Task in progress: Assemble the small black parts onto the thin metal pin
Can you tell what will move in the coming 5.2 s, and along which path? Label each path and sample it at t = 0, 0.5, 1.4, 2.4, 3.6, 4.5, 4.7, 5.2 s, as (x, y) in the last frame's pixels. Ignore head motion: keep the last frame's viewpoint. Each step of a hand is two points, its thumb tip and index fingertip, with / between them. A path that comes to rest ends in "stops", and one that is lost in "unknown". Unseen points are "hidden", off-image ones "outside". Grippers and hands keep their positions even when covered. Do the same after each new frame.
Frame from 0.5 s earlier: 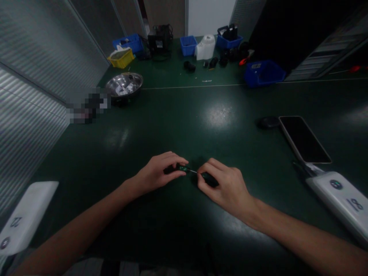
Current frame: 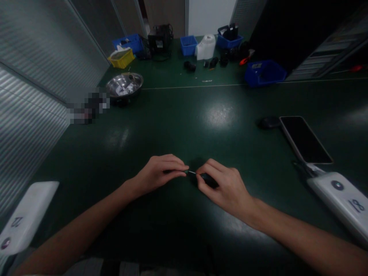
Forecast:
black-handled metal pin tool: (204, 177) (202, 181) (207, 177) (212, 166) (213, 167) (210, 168) stops
small black plastic part: (176, 171) (181, 176) (177, 173) hidden (81, 132) hidden hidden hidden
small black plastic part: hidden hidden hidden hidden hidden (83, 131) (83, 131) (179, 163)
left hand: (184, 176)/(191, 170) (185, 180)/(195, 174) (179, 174)/(194, 164) (178, 171)/(189, 168) (90, 131)/(88, 126) (90, 130)/(84, 130) (91, 130)/(84, 131) (181, 168)/(181, 165)
right hand: (200, 176)/(198, 178) (198, 180)/(196, 181) (202, 175)/(200, 175) (212, 162)/(211, 164) (212, 165)/(212, 167) (212, 164)/(214, 170) (212, 164)/(218, 172) (213, 162)/(210, 162)

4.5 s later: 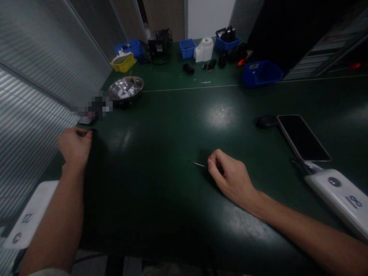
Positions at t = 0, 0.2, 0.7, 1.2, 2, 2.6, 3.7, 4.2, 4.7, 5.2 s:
black-handled metal pin tool: (208, 166) (208, 167) (207, 165) (207, 170) (204, 176) (206, 173) (210, 168) stops
small black plastic part: (87, 133) (87, 133) (178, 162) (179, 166) (181, 171) (180, 176) (102, 130) (84, 135) hidden hidden
left hand: (94, 132)/(88, 132) (95, 132)/(89, 132) (180, 166)/(180, 163) (184, 170)/(190, 161) (185, 173)/(194, 167) (187, 175)/(198, 165) (112, 130)/(109, 124) (90, 134)/(90, 130) (89, 135)/(87, 130) unknown
right hand: (210, 162)/(212, 168) (209, 162)/(215, 170) (211, 160)/(208, 161) (203, 171)/(202, 170) (201, 175)/(199, 175) (201, 171)/(200, 170) (206, 167)/(205, 167) stops

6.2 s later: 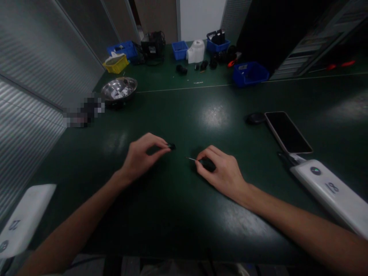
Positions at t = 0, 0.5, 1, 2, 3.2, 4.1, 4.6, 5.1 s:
black-handled metal pin tool: (203, 163) (202, 166) (201, 168) (199, 171) (202, 164) stops
small black plastic part: (163, 148) (175, 164) (173, 165) (175, 169) (172, 166) (125, 130) (72, 136) hidden
left hand: (164, 150)/(163, 146) (180, 168)/(185, 161) (179, 168)/(186, 162) (180, 171)/(188, 167) (174, 166)/(186, 158) (127, 135)/(129, 126) (80, 135)/(78, 132) (77, 134)/(74, 132)
right hand: (198, 162)/(199, 162) (198, 166)/(198, 166) (197, 168)/(196, 168) (195, 171)/(194, 170) (199, 164)/(198, 162) stops

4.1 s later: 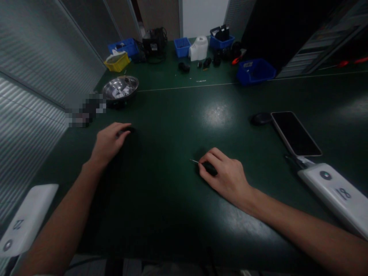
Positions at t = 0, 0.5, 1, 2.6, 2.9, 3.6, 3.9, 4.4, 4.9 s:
small black plastic part: (127, 130) (74, 136) hidden hidden hidden hidden hidden hidden hidden
small black plastic part: hidden hidden hidden (72, 136) (73, 135) (74, 134) (75, 134) (76, 134) (83, 133)
left hand: (128, 135)/(130, 126) (81, 135)/(80, 131) (79, 133)/(76, 132) (78, 135)/(75, 134) unknown

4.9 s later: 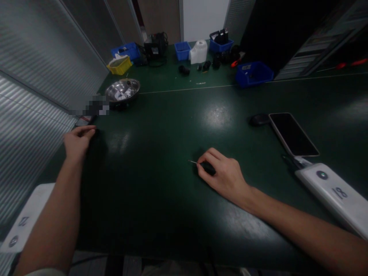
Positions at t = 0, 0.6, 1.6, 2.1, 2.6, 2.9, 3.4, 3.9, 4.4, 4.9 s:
black-handled metal pin tool: (204, 166) (203, 166) (201, 173) (201, 173) (201, 172) (200, 173) (199, 172) (202, 168) stops
small black plastic part: (86, 133) (177, 167) (175, 167) (174, 168) (174, 168) (174, 168) (176, 170) (177, 168) (177, 169) (159, 146)
left hand: (96, 131)/(94, 126) (184, 166)/(191, 163) (183, 174)/(186, 167) (182, 174)/(187, 168) (182, 173)/(187, 168) (182, 174)/(187, 168) (182, 173)/(191, 166) (183, 171)/(193, 161) (184, 175)/(188, 168) (162, 150)/(168, 143)
right hand: (200, 165)/(200, 165) (199, 164)/(199, 164) (198, 172)/(197, 171) (198, 173)/(196, 171) (197, 173)/(196, 172) (196, 174)/(194, 172) (196, 172)/(195, 170) (199, 167)/(198, 166) stops

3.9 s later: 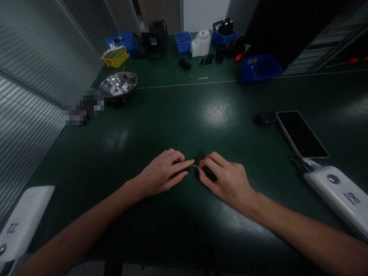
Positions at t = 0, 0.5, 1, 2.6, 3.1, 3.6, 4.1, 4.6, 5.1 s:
small black plastic part: (179, 171) (179, 172) (159, 146) hidden hidden hidden hidden hidden hidden
small black plastic part: hidden hidden hidden hidden (73, 135) (108, 139) (154, 144) (176, 168) (175, 172)
left hand: (185, 174)/(195, 163) (187, 178)/(190, 171) (162, 150)/(168, 143) unknown

